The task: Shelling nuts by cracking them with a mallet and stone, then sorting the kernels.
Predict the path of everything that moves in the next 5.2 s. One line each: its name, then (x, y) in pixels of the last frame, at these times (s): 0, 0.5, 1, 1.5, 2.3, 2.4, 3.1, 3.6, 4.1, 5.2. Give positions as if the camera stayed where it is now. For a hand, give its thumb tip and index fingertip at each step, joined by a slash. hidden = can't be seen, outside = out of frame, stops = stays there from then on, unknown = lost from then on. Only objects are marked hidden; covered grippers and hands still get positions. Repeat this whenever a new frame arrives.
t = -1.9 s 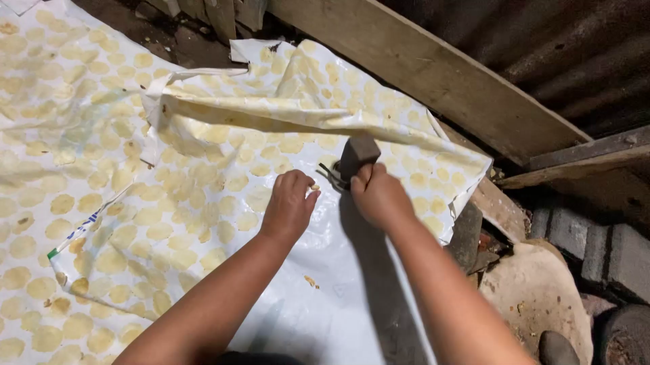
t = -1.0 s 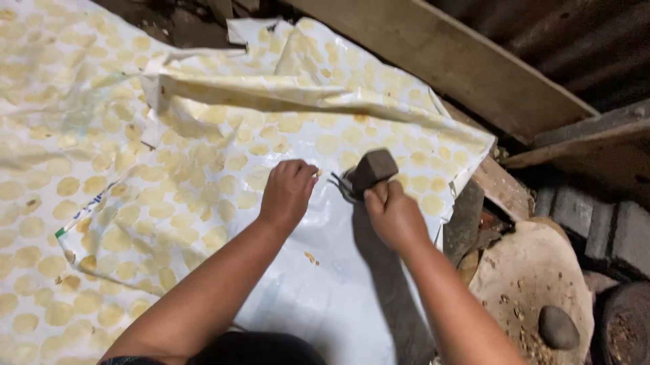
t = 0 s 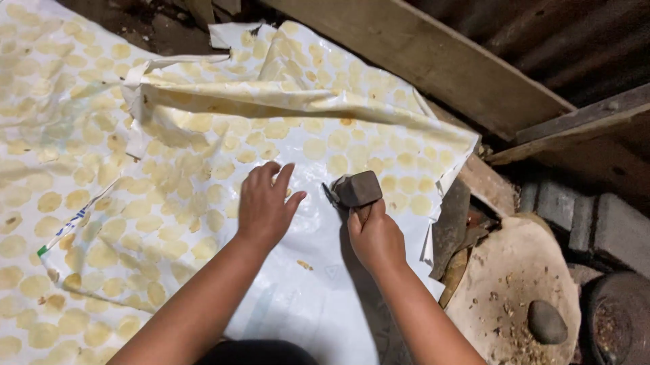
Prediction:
metal mallet with wooden handle: (361, 195) (357, 177) (335, 181) (400, 113) (314, 164) (317, 155) (301, 127) (309, 111) (290, 152) (277, 194)
left hand: (302, 195)/(291, 166) (308, 179)/(310, 175) (291, 181)/(294, 177) (297, 172)/(295, 146) (269, 188)/(272, 182) (268, 180)/(270, 168) (278, 203)/(276, 196) (278, 167)/(270, 166) (258, 195)/(258, 186) (191, 184)/(173, 160)
right hand: (356, 216)/(378, 206) (349, 200)/(367, 205) (331, 203)/(351, 196) (372, 139)/(359, 162) (311, 183)/(330, 177) (308, 177)/(326, 183) (296, 148)/(316, 149) (300, 142)/(324, 146) (284, 174)/(306, 177) (279, 212)/(300, 198)

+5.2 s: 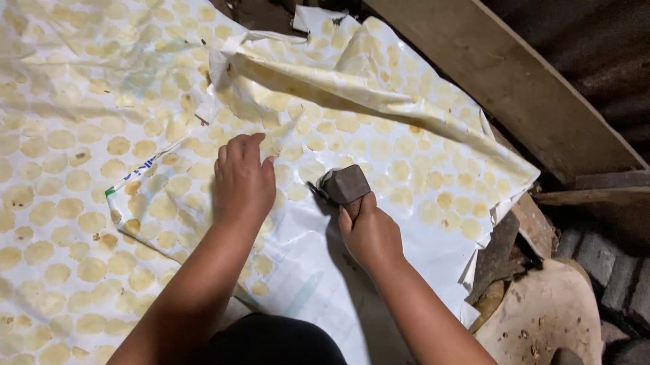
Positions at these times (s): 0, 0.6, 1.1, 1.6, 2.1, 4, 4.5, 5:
metal mallet with wooden handle: (347, 191) (391, 228) (440, 289) (476, 255) (465, 284) stops
white plastic sheet with yellow discs: (331, 178) (331, 178) (343, 172) (385, 157) (330, 192) (479, 192) stops
left hand: (271, 164)/(263, 138) (372, 155)/(365, 160) (415, 114)/(407, 101) (446, 127)/(450, 106) (343, 326)/(330, 289) unknown
right hand: (347, 209)/(367, 199) (379, 248)/(397, 243) (416, 306)/(426, 300) (449, 266)/(451, 263) (427, 356)/(430, 344) outside outside outside

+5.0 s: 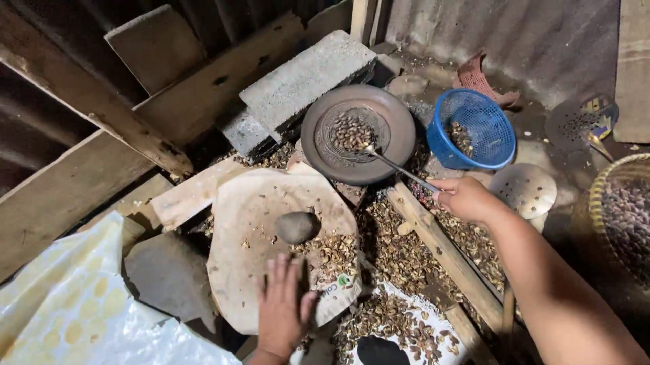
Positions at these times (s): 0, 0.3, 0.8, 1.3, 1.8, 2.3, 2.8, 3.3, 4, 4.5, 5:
rounded grey stone: (296, 227) (296, 227) (296, 227) (296, 227) (296, 227) (303, 248) (304, 246) (291, 245) (280, 243) (269, 252) (275, 248)
long-handled wire skimmer: (372, 150) (376, 127) (373, 160) stops
handful of nuts: hidden hidden hidden (346, 142) (337, 155) (268, 259) (269, 263) (253, 267) (251, 269) (255, 269) (249, 272)
left hand: (316, 293)/(294, 259) (300, 288)/(276, 258) (326, 305)/(311, 263) (326, 319)/(319, 283) (265, 249)/(277, 233) (276, 260)/(275, 251) (280, 265)/(274, 264) (258, 270)/(253, 263) (257, 269)/(251, 265) (263, 274)/(250, 260) (252, 271)/(249, 265)
right hand: (440, 197)/(430, 187) (448, 189)/(436, 172) (437, 179)/(438, 181) (332, 142)/(340, 134) (330, 141)/(326, 146) (303, 262)/(284, 238) (299, 257)/(294, 236) (281, 256)/(281, 234) (266, 258)/(266, 236) (264, 263)/(257, 242) (265, 260)/(264, 237)

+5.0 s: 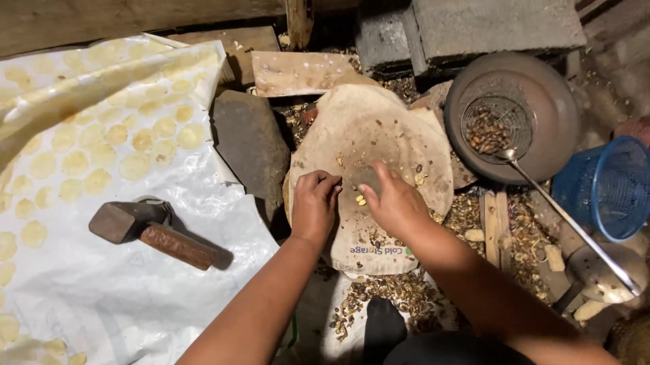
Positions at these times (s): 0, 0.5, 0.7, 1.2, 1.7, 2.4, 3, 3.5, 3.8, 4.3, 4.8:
rounded grey stone: (367, 179) (361, 184) (373, 184) (368, 179) (373, 197) (359, 180) (348, 172) (345, 176) (338, 175) (337, 179) (350, 225)
handful of nuts: (336, 189) (333, 183) (346, 185) (339, 192) (343, 180) (342, 202) (336, 185) (333, 189) (332, 194) (351, 205) (351, 205)
left hand: (339, 188)/(340, 181) (341, 188)/(339, 182) (351, 190)/(344, 184) (335, 194)/(340, 177) (344, 187)/(339, 164) (338, 211)/(338, 192) (337, 188)/(329, 181) (313, 190)/(324, 170) (315, 187)/(309, 160) (325, 197)/(320, 168) (324, 217)/(316, 184)
right hand: (363, 188)/(371, 164) (358, 195)/(352, 176) (374, 197)/(374, 174) (366, 188)/(371, 166) (374, 208)/(381, 187) (361, 189)/(361, 167) (351, 184)/(353, 156) (343, 188)/(347, 165) (338, 189)/(336, 160) (336, 194)/(336, 168) (349, 244)/(341, 218)

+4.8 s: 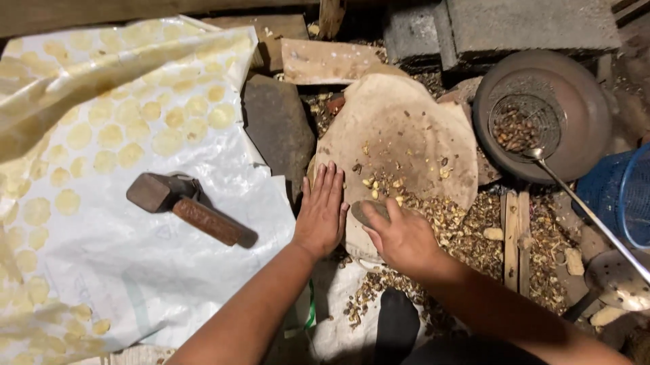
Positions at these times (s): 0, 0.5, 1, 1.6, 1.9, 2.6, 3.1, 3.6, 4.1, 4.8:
rounded grey stone: (370, 213) (403, 165) (423, 145) stops
handful of nuts: (377, 187) (377, 187) (377, 187) (377, 187) (377, 187) (377, 187) (377, 187) (377, 187) (427, 219) (410, 242)
left hand: (347, 202)/(341, 169) (343, 202)/(340, 169) (352, 194)/(364, 173) (376, 196)/(374, 191) (365, 206)/(364, 210) (375, 243)/(372, 256) (367, 216)/(367, 214) (360, 209)/(361, 199) (354, 197)/(353, 187) (343, 197)/(352, 198)
right hand: (370, 230)/(363, 204) (397, 179)/(394, 150) (373, 195)/(378, 190) (401, 193)/(403, 188) (409, 208)/(405, 207) (437, 191)/(430, 199) (399, 211)/(402, 208) (399, 206)/(397, 199) (378, 203)/(371, 194) (401, 210)/(394, 209)

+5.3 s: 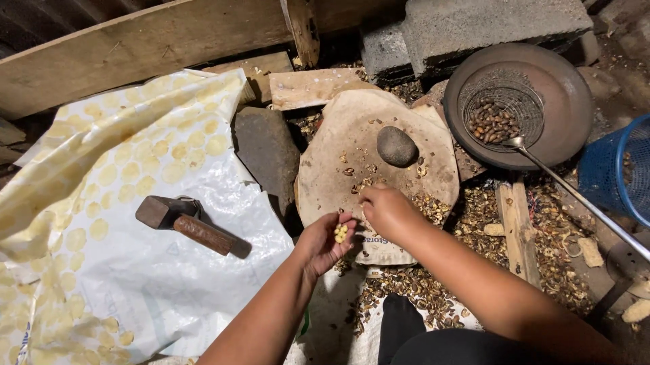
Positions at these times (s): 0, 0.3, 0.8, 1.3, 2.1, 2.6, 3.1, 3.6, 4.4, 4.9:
metal mallet with wooden handle: (180, 221) (180, 221) (180, 221) (226, 200) (169, 134) (146, 143) (178, 162) outside (151, 180) (100, 158)
handful of nuts: (340, 233) (335, 227) hidden hidden (181, 178) (171, 185) (162, 193) (152, 200) (119, 213) (138, 203)
left hand: (333, 213)/(349, 216) (330, 210)/(343, 205) (82, 133)/(108, 122) (196, 182)/(202, 177) (188, 179)/(185, 172) (178, 186)/(165, 170) (138, 212)/(139, 204) (163, 201)/(147, 181) (127, 215)/(126, 213) (147, 207)/(141, 203)
right hand: (365, 207)/(362, 204) (349, 231)/(344, 216) (211, 225)/(214, 210) (222, 218)/(244, 213) (156, 152)/(181, 143) (137, 167)/(164, 153) (172, 181)/(203, 163) outside (152, 199)/(175, 193) (96, 185)/(117, 193)

